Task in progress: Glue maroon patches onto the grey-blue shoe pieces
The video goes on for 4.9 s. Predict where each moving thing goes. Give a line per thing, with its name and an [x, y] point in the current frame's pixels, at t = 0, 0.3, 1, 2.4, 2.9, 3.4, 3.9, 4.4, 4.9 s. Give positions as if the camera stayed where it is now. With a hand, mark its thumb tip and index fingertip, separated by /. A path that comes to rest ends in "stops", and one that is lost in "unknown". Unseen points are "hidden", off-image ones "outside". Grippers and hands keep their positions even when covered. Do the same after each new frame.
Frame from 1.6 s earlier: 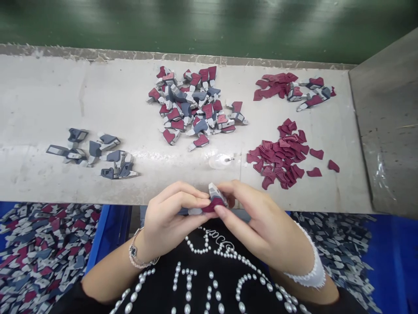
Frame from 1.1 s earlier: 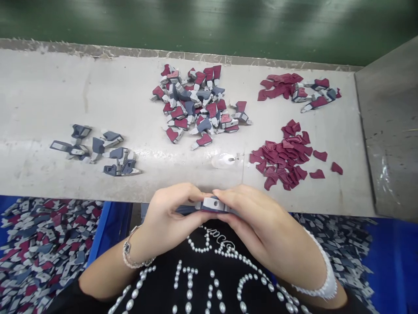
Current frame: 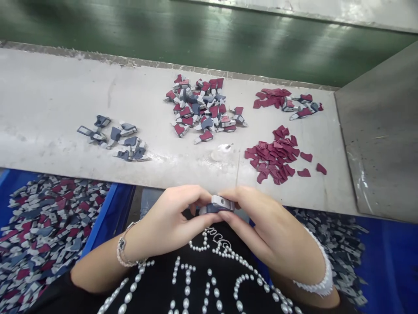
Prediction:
grey-blue shoe piece with maroon patch: [219, 206] [222, 214] [227, 272] hidden hidden hidden hidden hidden hidden
clear plastic glue bottle: [223, 150] [223, 150] [223, 150] [223, 150] [223, 150] [223, 150] [231, 144] [278, 143] [286, 148]
grey-blue shoe piece: [129, 129] [129, 129] [129, 129] [129, 129] [138, 127] [147, 124] [153, 114] [192, 136] [215, 150]
left hand: [218, 212]/[212, 212] [221, 225]/[217, 222] [228, 275]/[224, 272] [202, 96]/[196, 113] [167, 95]/[160, 105] [146, 127]/[149, 122] [163, 113]/[159, 115] [196, 142]/[187, 125] [220, 160]/[213, 139]
right hand: [225, 209]/[217, 210] [231, 220]/[225, 220] [239, 289]/[225, 280] unknown

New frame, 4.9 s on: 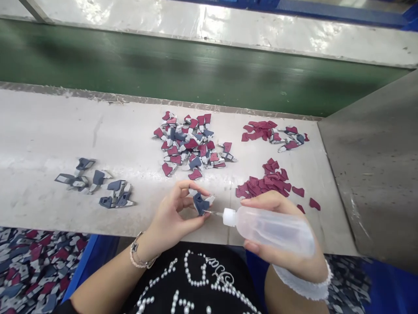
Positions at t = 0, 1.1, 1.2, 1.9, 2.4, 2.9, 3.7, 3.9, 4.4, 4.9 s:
clear plastic glue bottle: [271, 230] [255, 244] [257, 242] [261, 251] [259, 251] [262, 260] [270, 257] [261, 270] [273, 264] [280, 264]
grey-blue shoe piece: [202, 203] [205, 214] [205, 214] [206, 216] [206, 214] [207, 215] [205, 211] [205, 211] [207, 212] [208, 214]
left hand: [208, 214]/[200, 192] [216, 227]/[206, 201] [215, 226]/[206, 200] [216, 229]/[207, 203] [215, 230]/[207, 203] [213, 229]/[208, 203] [207, 220]/[203, 199] [206, 220]/[203, 200] [212, 221]/[204, 199] [215, 227]/[207, 201]
right hand: [242, 242]/[246, 208] [223, 231]/[231, 225] [223, 232]/[235, 229] [223, 238]/[234, 229] [223, 239]/[236, 232] [220, 246]/[234, 242] [227, 243]/[254, 250] [220, 256]/[242, 251] [226, 245]/[257, 252] [226, 240]/[247, 240]

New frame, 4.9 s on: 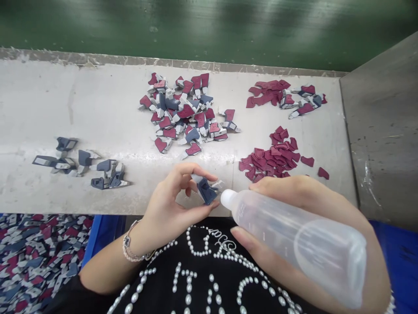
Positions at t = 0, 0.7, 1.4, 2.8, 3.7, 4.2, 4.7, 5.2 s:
clear plastic glue bottle: [295, 240] [301, 201] [208, 162] stops
grey-blue shoe piece: [208, 190] [199, 185] [183, 185] [203, 190] [202, 192] [204, 201] [203, 199] [201, 202]
maroon patch: hidden hidden hidden [209, 201] [205, 195] [207, 203] [203, 204] [201, 207]
left hand: [217, 202]/[206, 176] [208, 196]/[194, 171] [191, 191]/[183, 180] [207, 197]/[199, 193] [209, 201]/[202, 196] [211, 208]/[201, 205] [207, 207]/[198, 208] [203, 212]/[194, 211]
right hand: [231, 218]/[256, 217] [250, 201]/[260, 162] [231, 165]/[229, 148] [215, 203]/[210, 199] [207, 193]/[217, 192] [209, 193]/[204, 196] [209, 195]/[203, 199] [205, 208]/[197, 199]

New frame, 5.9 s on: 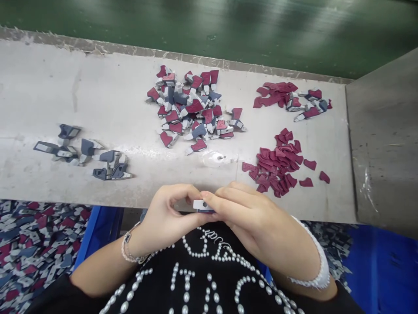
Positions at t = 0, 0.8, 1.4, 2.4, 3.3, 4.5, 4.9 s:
clear plastic glue bottle: [213, 159] [213, 159] [213, 159] [251, 167] [271, 173] hidden [259, 229]
grey-blue shoe piece: [204, 206] [206, 201] [195, 177] hidden hidden hidden hidden
maroon patch: [209, 204] [209, 206] [196, 181] hidden hidden hidden hidden
grey-blue shoe piece: [88, 148] [88, 148] [88, 148] [81, 149] [189, 179] [199, 206] [201, 209]
left hand: [218, 216]/[206, 213] [216, 214]/[213, 204] [201, 182]/[191, 182] [88, 154]/[88, 138] [191, 166]/[181, 169] [206, 216]/[202, 204] [206, 221]/[203, 206]
right hand: [224, 210]/[193, 200] [220, 202]/[202, 202] [217, 196]/[211, 179] [243, 175]/[237, 151] [253, 191]/[250, 169] unknown

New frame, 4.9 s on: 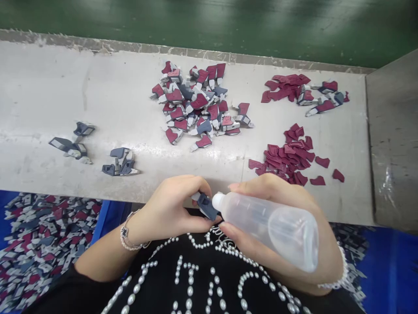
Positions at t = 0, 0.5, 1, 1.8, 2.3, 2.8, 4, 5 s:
clear plastic glue bottle: [268, 227] [270, 243] [272, 247] [290, 245] [289, 250] [286, 251] hidden [227, 158]
grey-blue shoe piece: [206, 205] [208, 204] [212, 206] [212, 207] [210, 205] [209, 205] [204, 193] [201, 187]
left hand: [212, 217]/[209, 203] [209, 218]/[209, 204] [210, 216]/[212, 205] [208, 215]/[211, 206] [206, 209]/[209, 202] [205, 208]/[209, 202] [212, 207]/[203, 193] [200, 194]/[195, 186]
right hand: [218, 229]/[236, 210] [219, 241]/[242, 226] [225, 251]/[244, 229] [233, 249]/[250, 229] [232, 254]/[252, 234] [231, 259]/[247, 237] unknown

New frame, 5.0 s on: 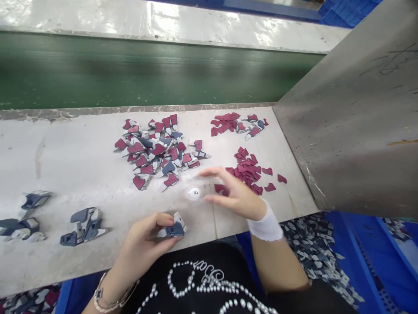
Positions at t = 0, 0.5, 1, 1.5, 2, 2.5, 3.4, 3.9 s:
grey-blue shoe piece: [174, 228] [183, 233] [185, 228] [184, 225] [185, 220] [182, 223] [182, 233] [185, 236]
maroon patch: hidden hidden hidden [226, 178] [191, 230] [185, 225] [185, 236] [188, 239]
left hand: [176, 234]/[170, 228] [185, 238]/[178, 234] [188, 234]/[181, 229] [189, 231]/[179, 228] [189, 227]/[180, 223] [189, 230]/[182, 227] [188, 246]/[180, 235] [192, 247]/[183, 237]
right hand: [205, 200]/[201, 178] [230, 174]/[223, 176] [229, 178]/[224, 183] [226, 176]/[223, 182] [196, 231]/[198, 232] [189, 227]/[198, 224] [189, 226]/[188, 233] [191, 227]/[193, 236]

